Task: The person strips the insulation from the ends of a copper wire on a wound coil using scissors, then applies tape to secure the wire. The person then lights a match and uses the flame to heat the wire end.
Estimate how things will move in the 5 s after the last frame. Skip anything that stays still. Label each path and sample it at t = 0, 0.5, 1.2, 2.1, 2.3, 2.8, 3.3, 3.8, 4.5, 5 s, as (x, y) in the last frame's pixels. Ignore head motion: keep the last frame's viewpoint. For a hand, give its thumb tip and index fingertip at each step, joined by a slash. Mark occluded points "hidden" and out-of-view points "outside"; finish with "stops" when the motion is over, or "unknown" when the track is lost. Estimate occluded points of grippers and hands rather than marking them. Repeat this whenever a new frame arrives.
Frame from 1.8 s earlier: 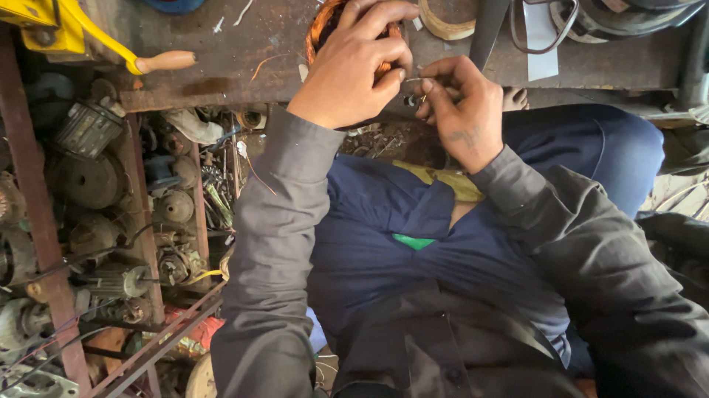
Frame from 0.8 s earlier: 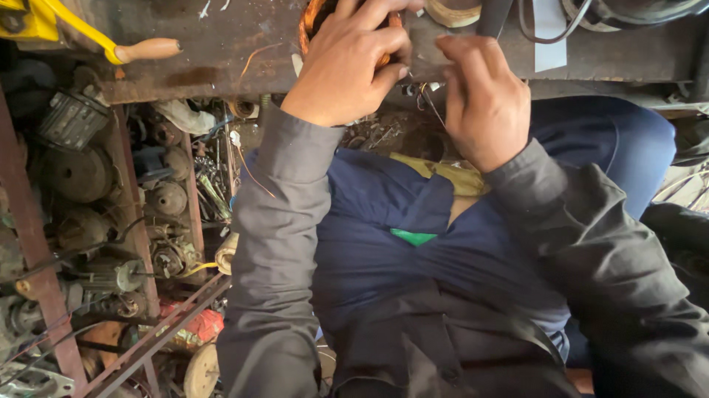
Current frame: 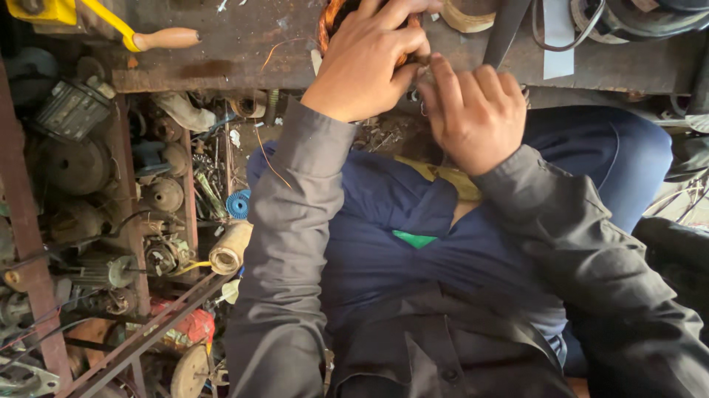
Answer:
large black metal scissors: (507, 19) (507, 19) (507, 19) (507, 19) (507, 19) (507, 19) (507, 19) (507, 19) (505, 32) (491, 23)
thin copper lead wire: (423, 67) (435, 62) (430, 66) (425, 76) (430, 85) (432, 72) (429, 76) (428, 81) (460, 96) (478, 110)
left hand: (416, 71)/(413, 59) (418, 70)/(415, 59) (419, 71)/(414, 61) (412, 70)/(411, 61) (415, 71)/(409, 62) (419, 74)/(412, 62) (418, 71)/(412, 63) (414, 75)/(416, 66) (435, 89)/(432, 76) (500, 252)/(516, 257)
right hand: (435, 84)/(438, 65) (428, 97)/(451, 72) (432, 68)/(436, 70) (434, 87)/(444, 87) (442, 77)/(437, 83) (438, 69)/(442, 72) (433, 81)/(443, 81) (436, 88)/(444, 86) (546, 48)/(557, 7) (545, 58)/(548, 6)

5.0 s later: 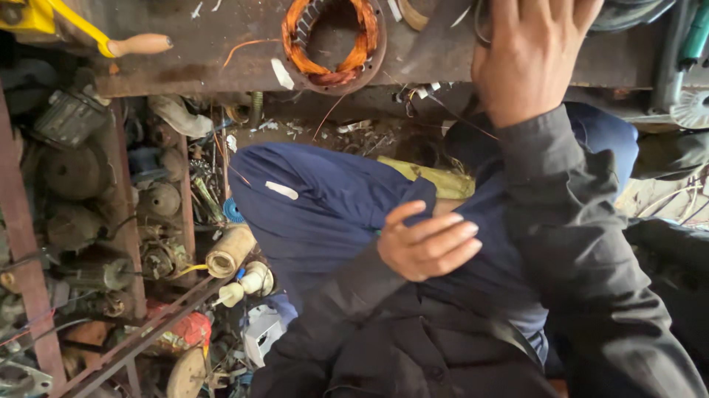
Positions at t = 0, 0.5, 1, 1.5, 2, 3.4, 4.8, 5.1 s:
large black metal scissors: (452, 15) (655, 64) (394, 215) (408, 202) (419, 190) outside stops
thin copper lead wire: (449, 108) (449, 108) (449, 108) (449, 108) hidden (398, 78) (406, 72) (403, 73)
left hand: (470, 240)/(481, 244) (411, 187)/(404, 171) (425, 218)/(425, 172) (409, 183)/(419, 156) (404, 152)/(429, 133) (383, 73)/(372, 68) (384, 74)/(380, 63) (383, 72)/(379, 63)
right hand: (508, 48)/outside (691, 167)/(704, 159) (430, 294)/(426, 267) (402, 246)/(408, 219) (403, 218)/(405, 208) (400, 73)/(403, 75) (413, 59)/(420, 65) (400, 50)/(410, 68)

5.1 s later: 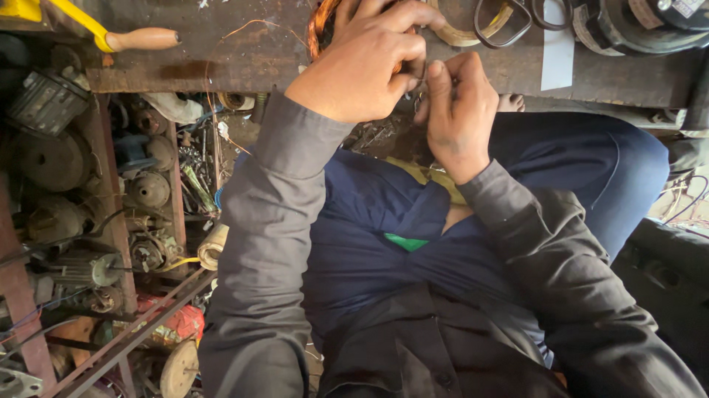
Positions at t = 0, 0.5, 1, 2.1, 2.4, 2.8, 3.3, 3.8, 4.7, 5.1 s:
roll of masking tape: (472, 13) (472, 13) (472, 13) (472, 13) (472, 13) outside (468, 217) (463, 194) (481, 176) (490, 180)
thin copper lead wire: (424, 80) (425, 76) (440, 92) (437, 90) hidden hidden hidden hidden hidden hidden
left hand: (411, 82)/(408, 73) (409, 81)/(408, 73) (417, 93)/(415, 84) (455, 187)/(460, 181) (451, 180)/(456, 175) (452, 180)/(455, 172) (444, 186)/(451, 156) (437, 200)/(456, 196) (451, 211)/(452, 194) (450, 213)/(453, 204)
right hand: (434, 61)/(441, 79) (438, 59)/(436, 86) (494, 37)/(469, 80) unknown

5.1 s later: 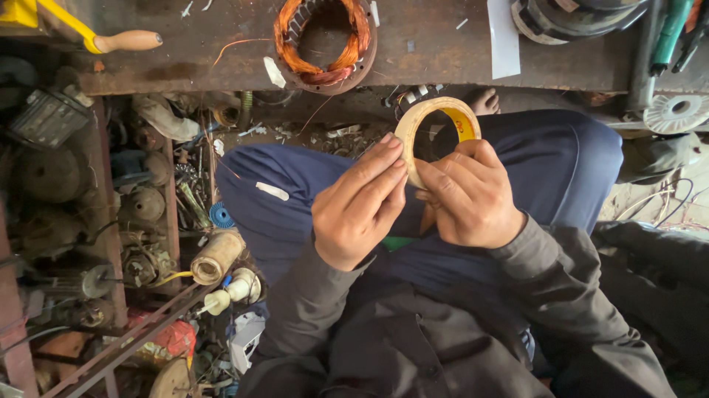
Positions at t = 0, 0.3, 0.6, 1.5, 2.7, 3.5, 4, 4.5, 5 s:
roll of masking tape: (436, 142) (432, 143) (426, 140) (424, 352) (433, 24) stops
strip of masking tape: hidden (390, 172) (393, 161) (339, 164) (386, 80) (380, 75) (387, 76) (374, 78) (377, 84)
left hand: (400, 170)/(399, 158) (391, 161)/(380, 154) (395, 164)/(380, 143) (332, 157)/(334, 151) (368, 75)/(386, 79) (363, 78)/(382, 74) (366, 78)/(378, 75) (361, 75)/(377, 76) (366, 77)/(379, 71)
right hand: (423, 192)/(418, 162) (417, 193)/(411, 162) (409, 193)/(406, 161) (433, 191)/(414, 170) (394, 71)/(397, 76) (396, 66)/(398, 69) (386, 80)/(395, 71) (397, 99)/(381, 80) (381, 81)/(386, 78)

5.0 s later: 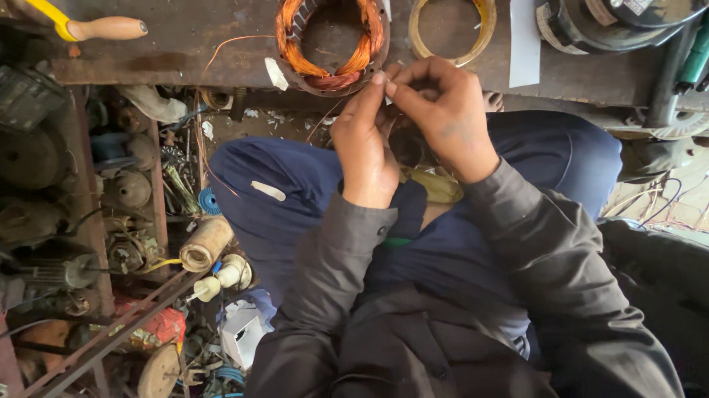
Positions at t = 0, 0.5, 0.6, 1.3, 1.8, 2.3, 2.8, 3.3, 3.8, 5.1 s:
large black metal scissors: hidden hidden hidden hidden hidden hidden (442, 197) (438, 190) (442, 192) (558, 100)
left hand: (376, 82)/(389, 74) (375, 82)/(388, 73) (376, 82)/(389, 72) (386, 82)/(396, 83) (394, 87)/(401, 89) (382, 98)/(391, 94) (385, 105)/(389, 101) (394, 106)/(394, 105) (389, 105)/(394, 101) (393, 105)/(390, 100)
right hand: (392, 89)/(397, 85) (407, 100)/(396, 88) (411, 103)/(399, 87) (463, 62)/(455, 47) outside (515, 7)/outside (451, 238)/(431, 208) (430, 225)/(428, 195) (433, 227)/(431, 202) (615, 92)/(585, 72)

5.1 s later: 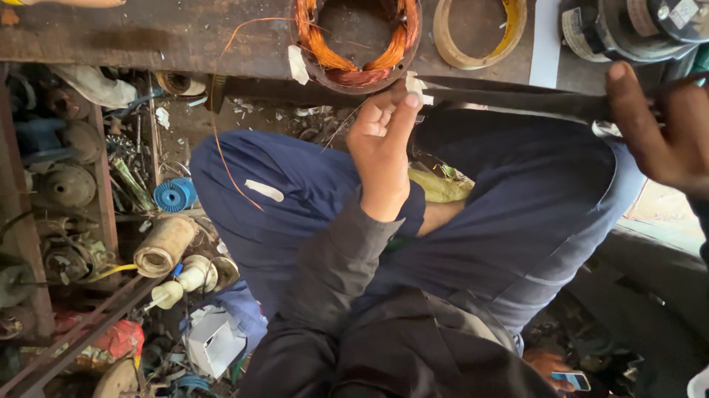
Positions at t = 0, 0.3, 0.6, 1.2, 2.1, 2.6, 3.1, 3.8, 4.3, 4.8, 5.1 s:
large black metal scissors: (582, 106) (578, 90) (583, 83) (579, 76) (502, 14) hidden hidden outside outside outside hidden
strip of masking tape: (415, 85) (416, 83) (416, 84) (416, 86) (435, 79) stops
small masking tape offcut: hidden hidden hidden hidden (416, 128) (424, 155) (366, 124) (381, 297) (333, 174) outside outside
left hand: (411, 103)/(408, 97) (419, 105)/(417, 100) (420, 106)/(418, 101) (422, 109)/(421, 104) (438, 126)/(414, 126) (428, 135)/(417, 144) (376, 155)/(369, 131) (380, 302)/(384, 295) (318, 187)/(332, 179) (317, 34)/outside (282, 49)/(248, 19)
right hand: (633, 100)/(612, 79) (627, 70)/(602, 57) (629, 64)/(610, 52) (616, 56)/(603, 46) (524, 21)/outside unknown

